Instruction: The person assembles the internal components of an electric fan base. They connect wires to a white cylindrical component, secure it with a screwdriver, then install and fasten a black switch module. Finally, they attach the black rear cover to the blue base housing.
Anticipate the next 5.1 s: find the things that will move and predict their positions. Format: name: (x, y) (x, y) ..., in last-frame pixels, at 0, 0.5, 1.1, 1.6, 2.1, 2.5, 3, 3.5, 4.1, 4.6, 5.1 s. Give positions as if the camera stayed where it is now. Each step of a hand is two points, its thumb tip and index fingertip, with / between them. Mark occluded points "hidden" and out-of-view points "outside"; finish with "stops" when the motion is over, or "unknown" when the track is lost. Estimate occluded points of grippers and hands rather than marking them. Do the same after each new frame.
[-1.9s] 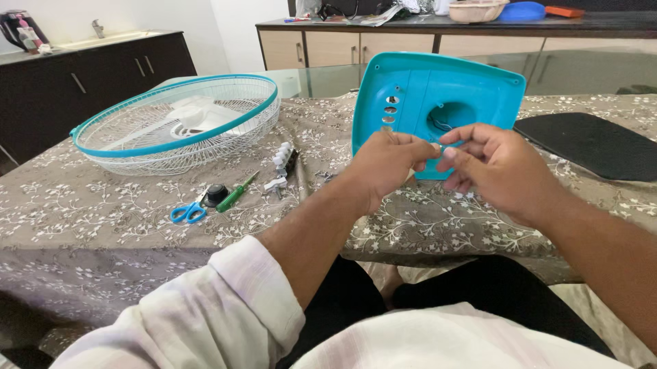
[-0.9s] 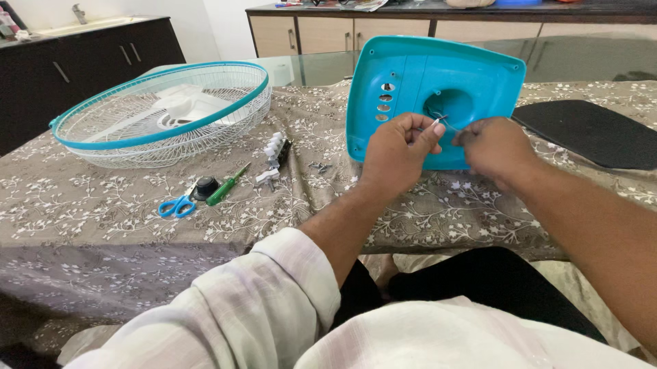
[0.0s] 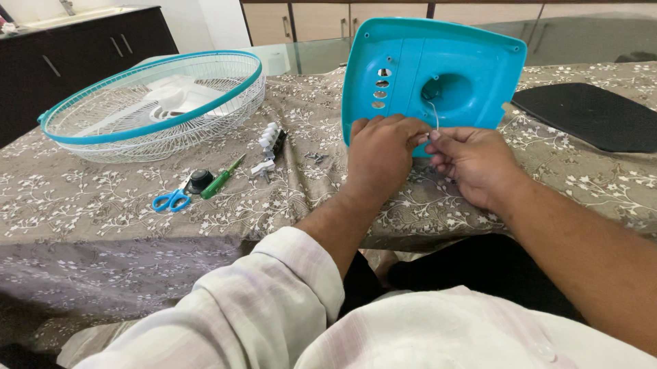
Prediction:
right hand: (434, 136)/(426, 139) (439, 134)/(433, 140) (441, 133)/(434, 141) (439, 136)/(431, 142) (437, 134)/(433, 147) (436, 133)/(441, 136) (435, 142)/(435, 136) (441, 133)/(445, 138) (437, 141)/(441, 134) (455, 125)/(456, 127) (434, 142)/(438, 135)

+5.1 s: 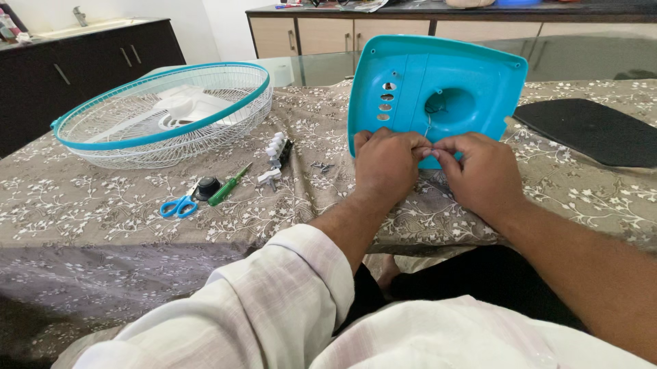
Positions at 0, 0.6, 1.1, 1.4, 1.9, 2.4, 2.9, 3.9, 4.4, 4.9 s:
thin white wires: (427, 133) (429, 133) (428, 135) (429, 133) (428, 133) (427, 134) (426, 134) (431, 126) (432, 156) (432, 156)
left hand: (429, 150)/(427, 152) (433, 155)/(433, 155) (427, 151)/(426, 153) (428, 150)/(427, 155) (424, 146)/(425, 148) (424, 147)/(424, 152) (425, 149)/(425, 152) (434, 160)/(440, 144) (281, 162)/(270, 148) (283, 180)/(274, 167)
right hand: (434, 155)/(438, 148) (447, 149)/(441, 161) (438, 155)/(434, 146) (436, 148)/(433, 156) (436, 154)/(440, 144) (434, 153)/(437, 146) (446, 148)/(441, 147) (455, 121)/(465, 137) (345, 196)/(358, 195) (309, 203)/(314, 171)

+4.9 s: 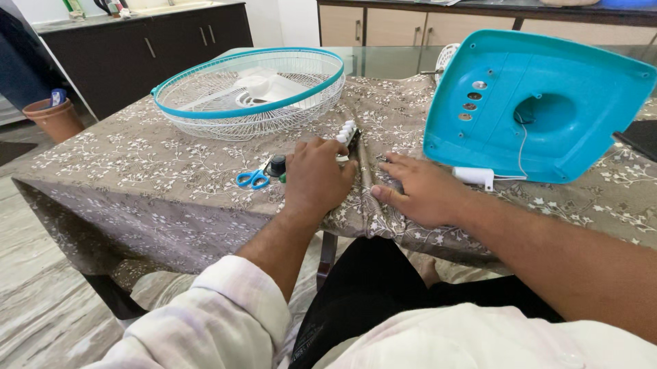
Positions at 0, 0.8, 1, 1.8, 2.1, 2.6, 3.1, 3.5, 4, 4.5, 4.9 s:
left hand: (351, 166)/(343, 152) (265, 174)/(246, 161) (267, 172)/(250, 164) (318, 172)/(318, 169) (321, 172)/(317, 168) (321, 171)/(317, 167) (322, 169)/(316, 166) (324, 169)/(318, 167) (325, 169)/(319, 166) (327, 163)/(313, 160) (325, 151)/(314, 149)
right hand: (374, 191)/(379, 161) (392, 182)/(383, 161) (401, 184)/(389, 169) (391, 186)/(386, 172) (386, 186)/(388, 157) (390, 188)/(391, 182) (387, 186)/(386, 176) (383, 183)/(386, 181) (382, 178)/(374, 174) (439, 186)/(442, 178) (564, 170)/(570, 167)

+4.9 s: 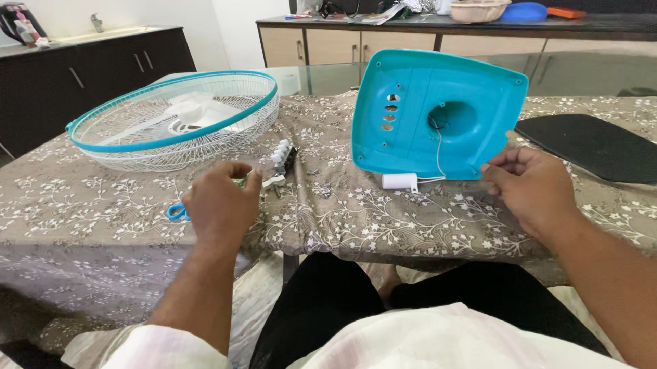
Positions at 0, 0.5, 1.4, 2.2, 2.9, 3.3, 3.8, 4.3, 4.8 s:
white cylindrical capacitor: (399, 181) (399, 181) (438, 121) (432, 121) stops
thin white wires: (438, 160) (438, 160) (461, 120) (462, 118) hidden hidden hidden hidden hidden
left hand: (258, 172)/(248, 171) (390, 193)/(395, 167) (428, 110)/(425, 111) (429, 133)/(426, 107) stops
right hand: (480, 168)/(484, 164) (479, 170)/(481, 168) (478, 169)/(481, 167) (455, 136)/(457, 132) (442, 116)/(445, 111) (444, 114)/(447, 107) stops

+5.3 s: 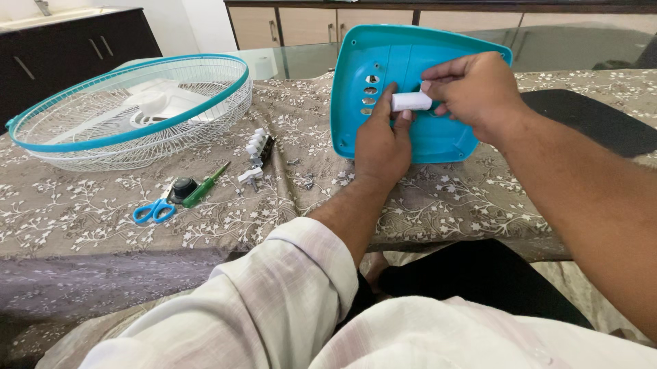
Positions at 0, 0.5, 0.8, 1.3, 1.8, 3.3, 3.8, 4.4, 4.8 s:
green screwdriver: hidden hidden hidden hidden hidden (219, 174) (201, 167) (419, 124) (460, 108)
left hand: (408, 113)/(394, 85) (409, 111)/(390, 89) (406, 109)/(389, 89) (404, 114)/(388, 89) (409, 119)/(384, 88) (216, 187)/(198, 174) (205, 172)/(197, 166) (413, 138)/(410, 130) (413, 89)/(417, 2)
right hand: (424, 90)/(426, 80) (421, 89)/(425, 83) (426, 91)/(441, 77) (427, 91)/(456, 33) (422, 88)/(456, 31) (376, 177)/(387, 174) (377, 175)/(388, 173) (416, 123)/(401, 138) (455, 112)/(438, 131)

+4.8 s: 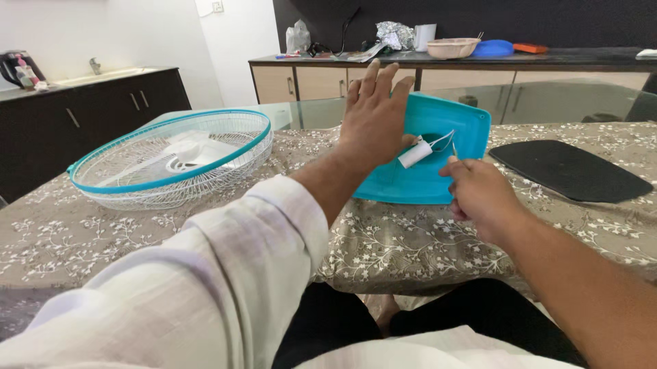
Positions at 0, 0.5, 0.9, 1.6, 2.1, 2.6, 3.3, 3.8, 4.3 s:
white cylindrical capacitor: (415, 155) (406, 154) (403, 154) stops
green screwdriver: (456, 156) (428, 156) (428, 157) (427, 156) (425, 159) (422, 156) (430, 166) (426, 164) (425, 163)
left hand: (413, 140)/(413, 74) (402, 150)/(394, 97) (400, 151)/(391, 101) (405, 146)/(393, 100) (404, 146)/(392, 101) (403, 140)/(392, 98) stops
right hand: (451, 160)/(438, 176) (432, 161)/(434, 164) (428, 166)/(435, 158) (431, 165)/(433, 158) (428, 158)/(425, 166) (420, 148)/(412, 148) (429, 153)/(423, 158) (426, 152)/(419, 160) (421, 154)/(414, 157)

